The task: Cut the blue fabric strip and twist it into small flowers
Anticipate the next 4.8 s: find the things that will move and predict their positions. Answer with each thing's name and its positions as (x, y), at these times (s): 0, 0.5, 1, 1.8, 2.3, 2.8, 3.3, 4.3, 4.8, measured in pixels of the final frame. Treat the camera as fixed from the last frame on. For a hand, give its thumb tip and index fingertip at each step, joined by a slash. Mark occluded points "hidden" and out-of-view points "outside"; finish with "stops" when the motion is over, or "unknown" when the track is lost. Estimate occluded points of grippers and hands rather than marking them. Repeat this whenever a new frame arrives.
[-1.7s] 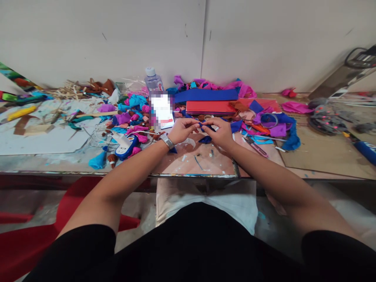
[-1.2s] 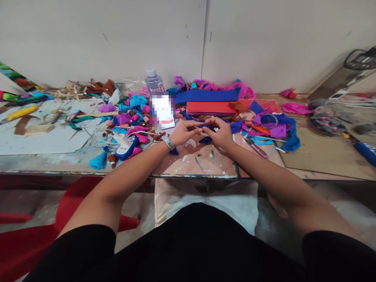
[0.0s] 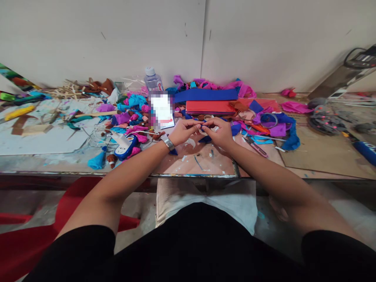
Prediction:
left hand: (203, 127)/(204, 126) (204, 131)/(201, 125) (203, 129)/(200, 124) (203, 128)/(202, 123) (201, 124)/(200, 120) (204, 129)/(202, 121) (203, 128)/(201, 117) (202, 127)/(197, 125) (204, 127)/(199, 127)

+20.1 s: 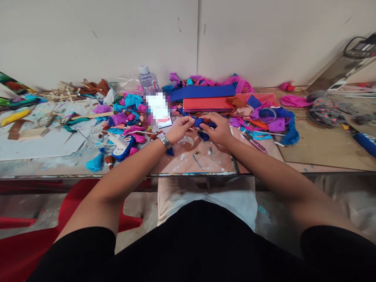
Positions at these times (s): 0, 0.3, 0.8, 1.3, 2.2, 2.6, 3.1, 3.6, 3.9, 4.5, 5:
left hand: (197, 120)/(194, 126) (198, 121)/(196, 122) (200, 124)/(200, 123) (197, 120)/(197, 122) (198, 122)/(199, 123) (199, 124)/(200, 124) (198, 123)/(195, 126) (200, 124)/(197, 122) (201, 127)/(199, 125) (198, 127)/(199, 122) (198, 123)/(198, 120)

